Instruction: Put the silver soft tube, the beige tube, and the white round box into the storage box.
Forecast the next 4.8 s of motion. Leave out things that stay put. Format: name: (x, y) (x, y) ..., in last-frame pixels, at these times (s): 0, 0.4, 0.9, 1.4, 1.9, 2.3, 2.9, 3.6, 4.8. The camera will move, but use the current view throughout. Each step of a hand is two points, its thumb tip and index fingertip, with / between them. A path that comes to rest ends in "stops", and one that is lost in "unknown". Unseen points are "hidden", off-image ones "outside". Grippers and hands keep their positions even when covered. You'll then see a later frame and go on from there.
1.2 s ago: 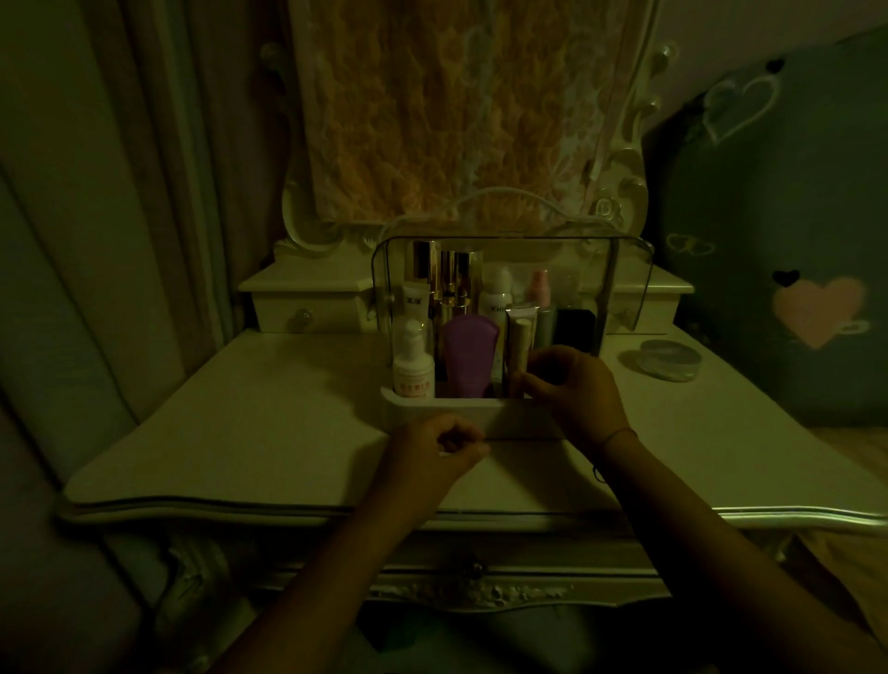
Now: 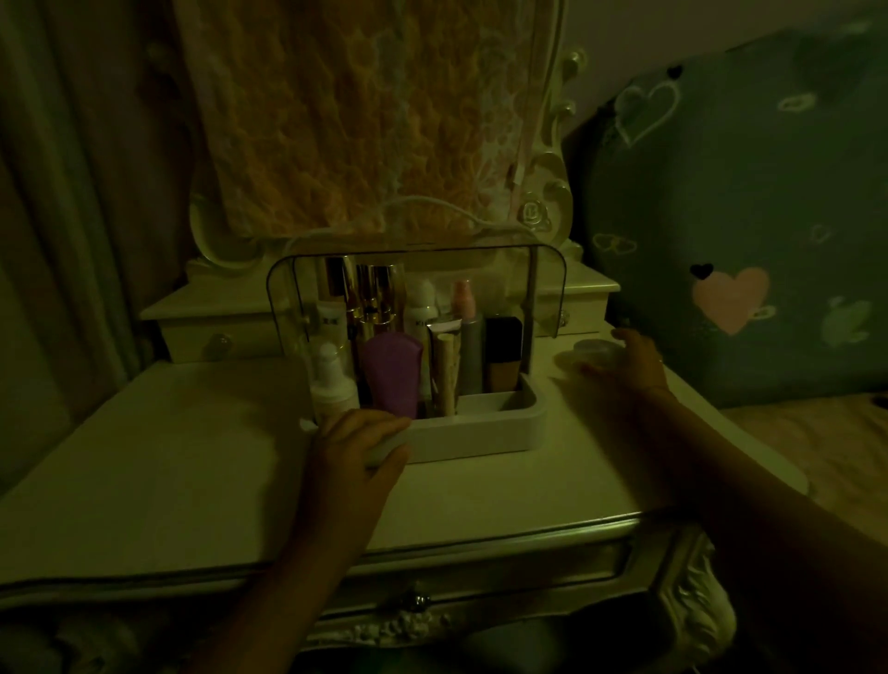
white round box: (599, 353) (587, 357) (577, 387) (586, 439) (581, 435) (554, 395) (493, 391) stops
left hand: (403, 446)/(408, 419) (402, 445)/(407, 418) (402, 448)/(407, 420) (403, 446)/(406, 418) (404, 446)/(405, 419) (403, 447)/(404, 419) (404, 448)/(406, 422) (404, 446)/(407, 420) (269, 284)/(236, 263)
right hand: (573, 365)/(610, 332) (563, 363)/(596, 331) (559, 402)/(580, 356) (571, 448)/(594, 392) (566, 447)/(581, 391) (552, 385)/(556, 356) (502, 373)/(505, 353) (513, 374)/(517, 371) (535, 289)/(545, 257)

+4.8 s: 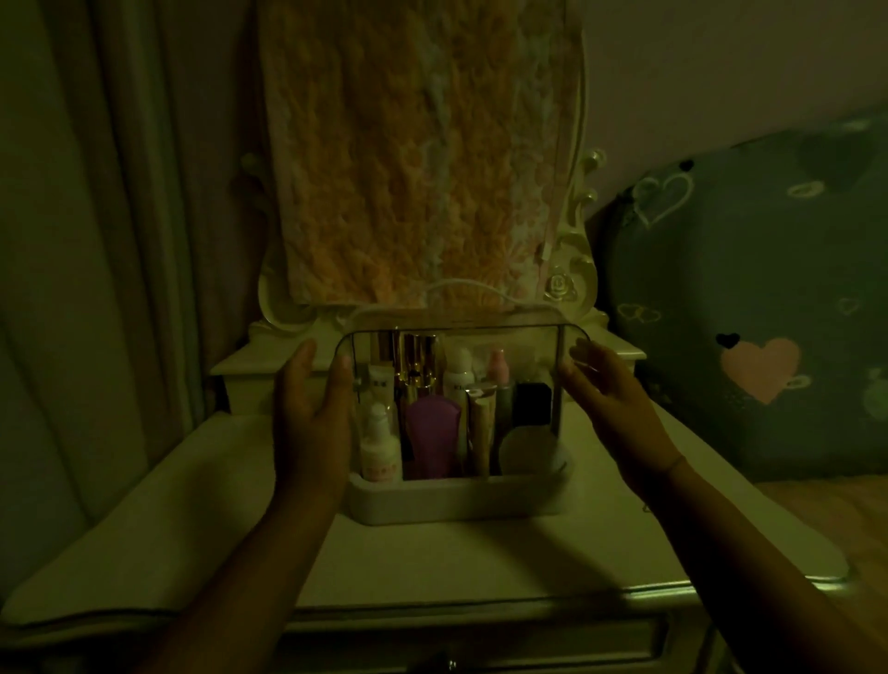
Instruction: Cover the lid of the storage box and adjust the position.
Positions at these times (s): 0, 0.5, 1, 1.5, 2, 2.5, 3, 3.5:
cosmetics storage box with clear lid: (458, 420) (459, 416) (460, 417) (459, 415) (460, 415) (429, 409) (347, 401) (291, 398)
left hand: (340, 355)/(312, 335) (359, 335)/(347, 323) (386, 411)/(372, 398) (390, 439)/(355, 410) (394, 473)/(369, 446) (360, 469)/(340, 441) (272, 463)/(261, 442) (212, 453)/(202, 428)
right hand: (564, 364)/(572, 333) (579, 317)/(558, 322) (539, 424)/(562, 383) (544, 442)/(566, 397) (535, 469)/(559, 422) (504, 466)/(521, 419) (417, 456)/(435, 408) (358, 452)/(382, 404)

